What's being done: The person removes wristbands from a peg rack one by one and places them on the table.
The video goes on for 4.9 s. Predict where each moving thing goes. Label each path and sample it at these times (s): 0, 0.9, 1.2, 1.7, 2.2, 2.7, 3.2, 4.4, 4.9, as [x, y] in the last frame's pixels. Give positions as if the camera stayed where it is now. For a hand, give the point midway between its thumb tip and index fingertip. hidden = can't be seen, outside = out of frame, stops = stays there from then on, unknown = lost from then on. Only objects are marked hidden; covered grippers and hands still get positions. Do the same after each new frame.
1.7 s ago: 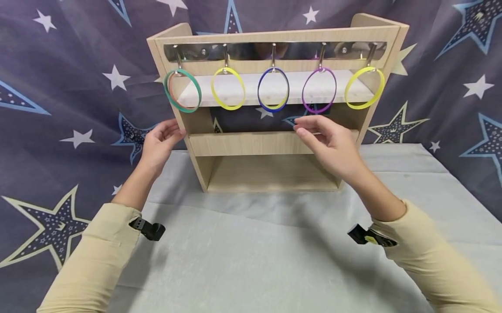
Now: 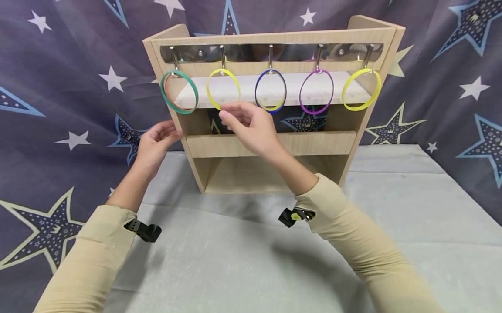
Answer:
green wristband: [180, 92] [180, 92] [176, 93] [177, 93] [172, 91] [167, 110] [183, 144] [197, 192] [196, 199]
right hand: [217, 113] [190, 104] [188, 103] [183, 103] [179, 95] [180, 103] [193, 135] [203, 183] [201, 192]

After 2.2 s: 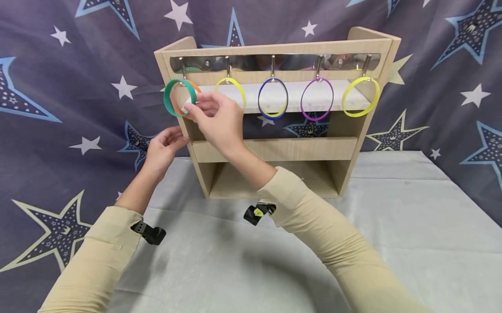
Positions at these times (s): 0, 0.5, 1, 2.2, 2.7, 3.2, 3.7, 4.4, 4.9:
green wristband: [180, 98] [176, 116] [190, 149] [202, 195] [201, 201] [202, 212] [203, 219] stops
right hand: [187, 102] [188, 110] [199, 140] [207, 187] [206, 195] [205, 205] [205, 212] [209, 213] [214, 208]

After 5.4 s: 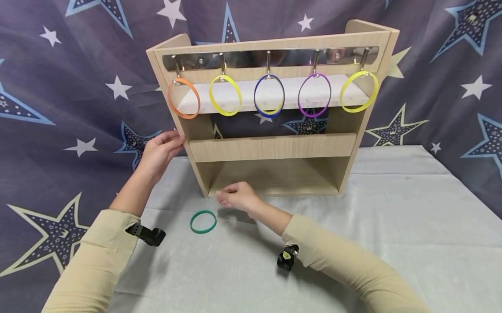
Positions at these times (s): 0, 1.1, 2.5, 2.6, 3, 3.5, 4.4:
orange wristband: [184, 98] [184, 98] [184, 98] [184, 98] [182, 98] [181, 99] [179, 107]
right hand: [213, 194] [202, 157] [196, 115] [195, 115] [188, 113] [185, 112] [190, 114]

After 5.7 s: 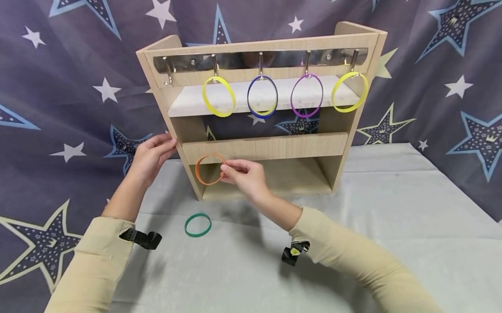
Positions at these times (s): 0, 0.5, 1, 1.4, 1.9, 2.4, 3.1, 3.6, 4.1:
orange wristband: [210, 170] [217, 185] [224, 197] [223, 209] [225, 223] stops
right hand: [217, 166] [223, 179] [229, 192] [229, 203] [228, 216] [229, 215] [235, 199] [238, 176] [237, 160]

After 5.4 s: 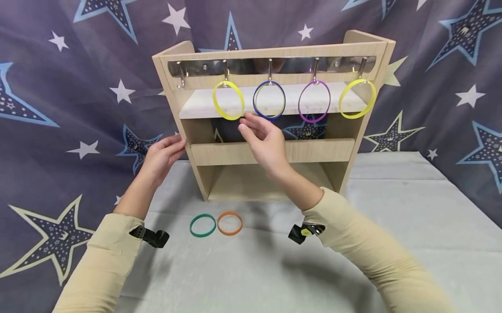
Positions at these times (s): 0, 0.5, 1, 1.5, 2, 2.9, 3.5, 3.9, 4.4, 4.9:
yellow wristband: [228, 100] [228, 100] [226, 101] [221, 96] [225, 100] [227, 126] [241, 145] [247, 157] [251, 172] [255, 184]
right hand: [237, 120] [231, 120] [226, 114] [227, 108] [233, 109] [238, 126] [249, 145] [254, 155] [258, 169] [261, 180]

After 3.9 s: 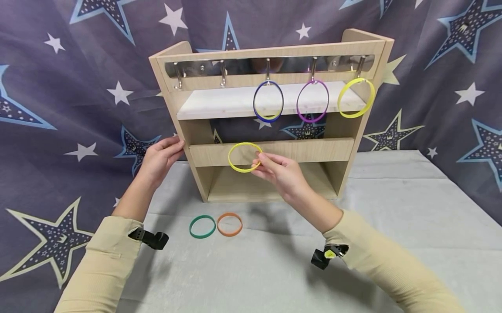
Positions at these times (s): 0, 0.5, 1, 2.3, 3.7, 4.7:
yellow wristband: [246, 157] [250, 172] [254, 184] [258, 217] [256, 222] [257, 224]
right hand: [253, 156] [257, 169] [260, 180] [262, 208] [261, 215] [270, 185]

